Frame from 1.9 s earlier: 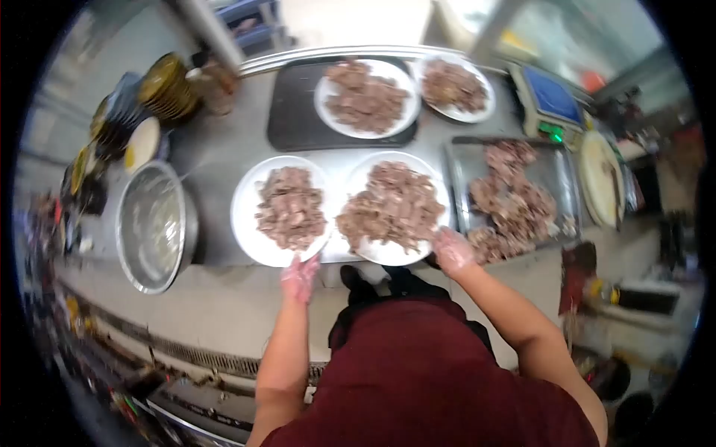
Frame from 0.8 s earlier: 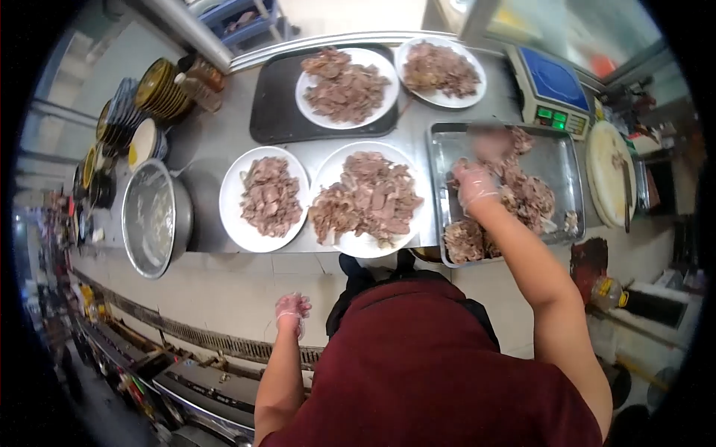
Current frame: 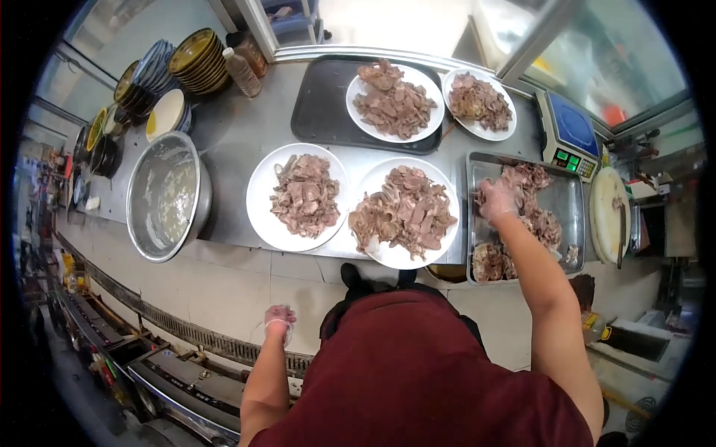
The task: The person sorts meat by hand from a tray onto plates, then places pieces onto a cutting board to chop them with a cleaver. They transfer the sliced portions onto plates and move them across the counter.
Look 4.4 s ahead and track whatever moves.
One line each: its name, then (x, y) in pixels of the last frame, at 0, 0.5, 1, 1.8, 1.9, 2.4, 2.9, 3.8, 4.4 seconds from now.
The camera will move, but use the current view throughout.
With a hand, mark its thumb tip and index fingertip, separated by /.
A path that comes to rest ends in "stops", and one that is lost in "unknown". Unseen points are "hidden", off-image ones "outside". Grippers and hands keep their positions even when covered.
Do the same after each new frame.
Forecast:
bony piece of cooked meat: (484, 194) (486, 191) (486, 178) (250, 205) (252, 208) (265, 209) stops
left hand: (286, 307)/(286, 307) (283, 311)/(284, 311) (294, 308)/(294, 309) (281, 344)/(279, 344) (276, 338)/(278, 341) (276, 299)/(278, 301) (323, 294)/(320, 296) (420, 304)/(411, 300) (439, 284)/(430, 286)
right hand: (490, 205)/(484, 187) (487, 207)/(485, 179) (479, 190)/(487, 166) (246, 211)/(242, 201) (248, 215)/(244, 204) (307, 253)/(301, 240) (458, 415)/(461, 404) (551, 427)/(546, 423) (594, 383)/(588, 380)

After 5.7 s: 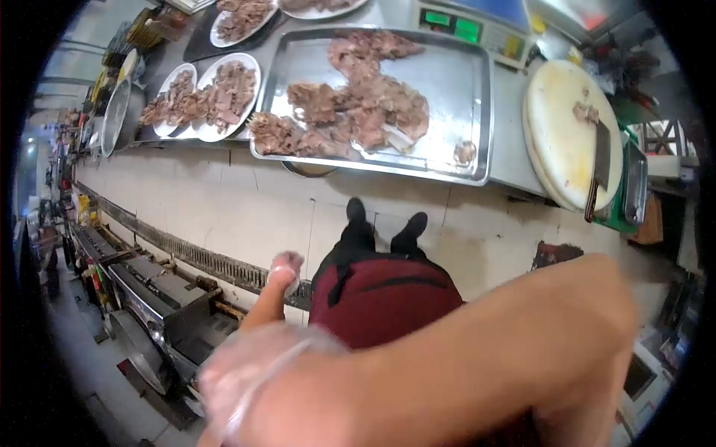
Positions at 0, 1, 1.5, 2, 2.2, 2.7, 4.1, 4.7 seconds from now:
white scalloped plate: hidden hidden hidden hidden hidden hidden (153, 189) (431, 11)
left hand: (301, 258)/(297, 258) (219, 287)/(222, 290) (173, 228)/(175, 231) (162, 145)/(166, 141) (167, 135)/(171, 131) (168, 134)/(173, 130) (134, 224)/(145, 202) (393, 36)/(404, 37)
right hand: (275, 391)/(297, 384) (304, 225)/(317, 219) (267, 178)/(272, 175) (242, 230)/(250, 230) (201, 208)/(209, 217) (170, 195)/(175, 202) (313, 274)/(315, 278) (394, 329)/(389, 330)

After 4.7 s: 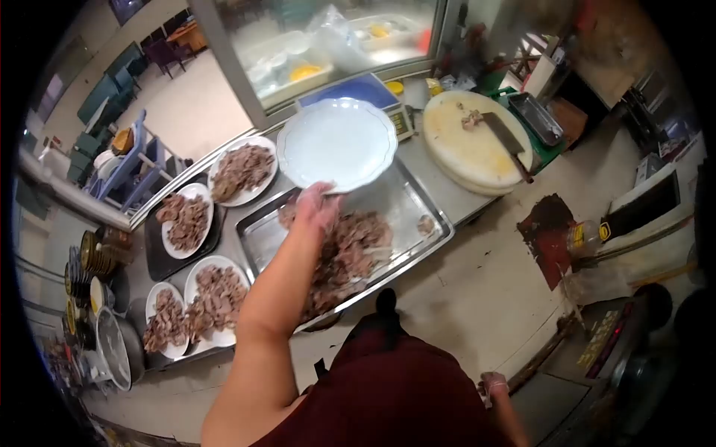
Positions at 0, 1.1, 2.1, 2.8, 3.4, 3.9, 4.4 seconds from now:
white scalloped plate: (337, 145) (348, 105) stops
cleaver with dark handle: (506, 139) (506, 139) (507, 130) (508, 135) (479, 125) (395, 86) (445, 101)
small bunch of meat slices: (471, 118) (471, 118) (471, 118) (471, 118) (466, 114) (373, 87) (352, 101)
left hand: (330, 185)/(333, 180) (409, 141)/(407, 146) (417, 144)/(405, 133) (419, 138)/(404, 130) (475, 113)/(462, 102) (373, 74)/(370, 76) (395, 87)/(374, 80)
right hand: (481, 375)/(478, 380) (532, 160)/(530, 158) (523, 152)/(525, 137) (534, 151)/(529, 149) (493, 137)/(498, 139) (414, 93)/(419, 95) (470, 114)/(472, 114)

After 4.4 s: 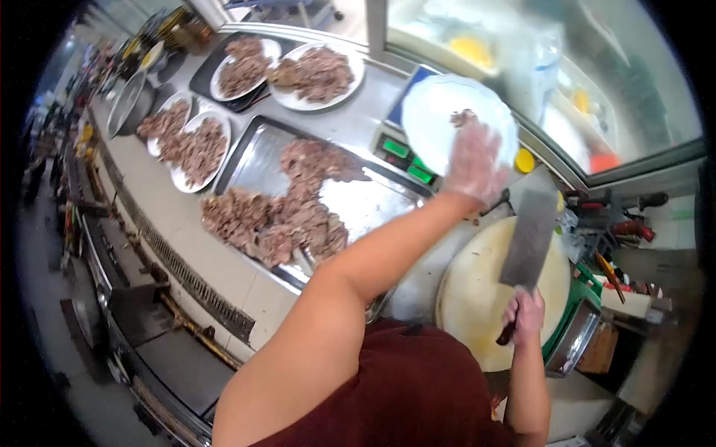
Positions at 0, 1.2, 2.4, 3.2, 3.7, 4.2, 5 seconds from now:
cleaver with dark handle: (528, 244) (530, 300) (527, 329) (515, 303) (501, 284) (502, 271) (495, 289)
chunk of cooked meat: (282, 244) (295, 251) (513, 292) (493, 292) (493, 294) (496, 286) (487, 286)
left hand: (502, 173)/(494, 139) (301, 249)/(298, 228) (502, 299)/(517, 279) (486, 305)/(481, 283) (482, 309)/(483, 291) (484, 307)/(483, 291) (482, 296)/(472, 280)
right hand: (519, 289)/(520, 292) (513, 341)/(521, 327) (516, 362)/(514, 357) (522, 347)/(512, 342) (508, 324)/(500, 323) (507, 310)/(494, 315) (504, 323)/(491, 329)

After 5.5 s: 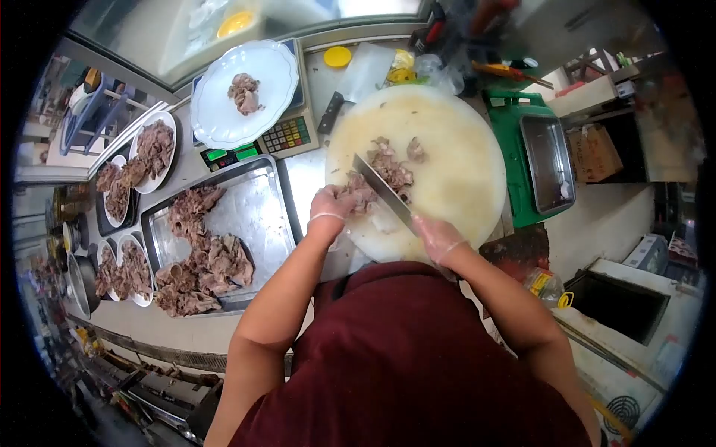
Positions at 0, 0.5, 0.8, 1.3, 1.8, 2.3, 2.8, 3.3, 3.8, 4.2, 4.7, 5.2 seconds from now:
cleaver with dark handle: (383, 190) (369, 181) (373, 192) (351, 190) (387, 179) (366, 190) (351, 205) (351, 216) (358, 220) (337, 215) (416, 178) (457, 190)
chunk of cooked meat: (370, 187) (378, 183) (382, 181) (381, 179) (397, 173) (393, 177) (392, 181) (391, 183) (392, 183) (393, 183) (400, 177) (422, 192)
left hand: (363, 195)/(347, 198) (368, 200)/(355, 196) (366, 199)/(356, 199) (360, 202)/(349, 201) (367, 223)/(357, 231) (376, 233)/(366, 235) (366, 238)/(356, 237) (369, 236)/(361, 244) (362, 240)/(363, 236) (365, 247)/(364, 242) (372, 187)/(362, 185) (421, 224)/(425, 171)
right hand: (414, 219)/(420, 234) (401, 210)/(408, 223) (410, 223)/(412, 230) (385, 215)/(398, 228) (418, 216)/(418, 224) (402, 223)/(406, 234) (380, 225)/(391, 240) (381, 239)/(392, 249) (387, 241)/(393, 250) (375, 242)/(386, 249) (446, 220)/(442, 215) (487, 203)/(478, 222)

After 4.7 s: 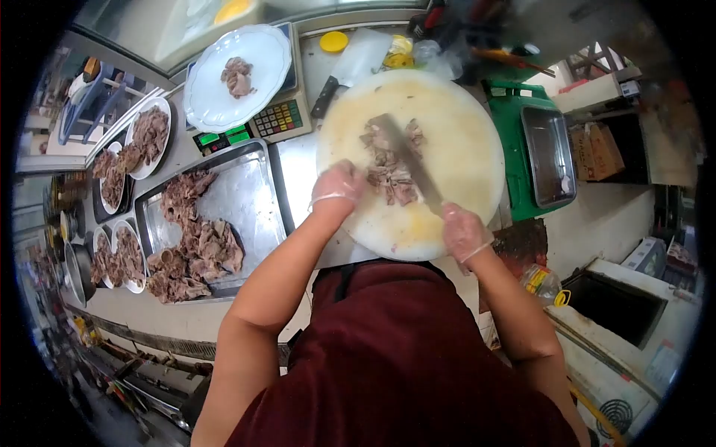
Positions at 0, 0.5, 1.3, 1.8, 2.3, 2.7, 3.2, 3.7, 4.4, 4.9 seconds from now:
cleaver with dark handle: (409, 163) (452, 177) (407, 172) (313, 86) (262, 54) (303, 45) (301, 78) (438, 157) (448, 177) (448, 175)
chunk of cooked meat: (393, 162) (415, 179) (403, 155) (301, 68) (243, 75) (237, 79) stops
left hand: (363, 172)/(353, 170) (414, 211)/(419, 156) (414, 180)/(400, 135) (314, 89)/(281, 44) (246, 71)/(231, 48) (233, 42)/(226, 40) (254, 60)/(238, 44) (370, 201)/(374, 197) (225, 189)/(218, 172) (289, 221)/(287, 215)
right hand: (439, 208)/(436, 203) (484, 192)/(474, 212) (435, 196)/(426, 222) (347, 104)/(342, 139) (285, 51)/(283, 81) (332, 52)/(325, 84) (357, 90)/(353, 137) (468, 179)/(451, 209) (474, 194)/(466, 225) (472, 196)/(461, 218)

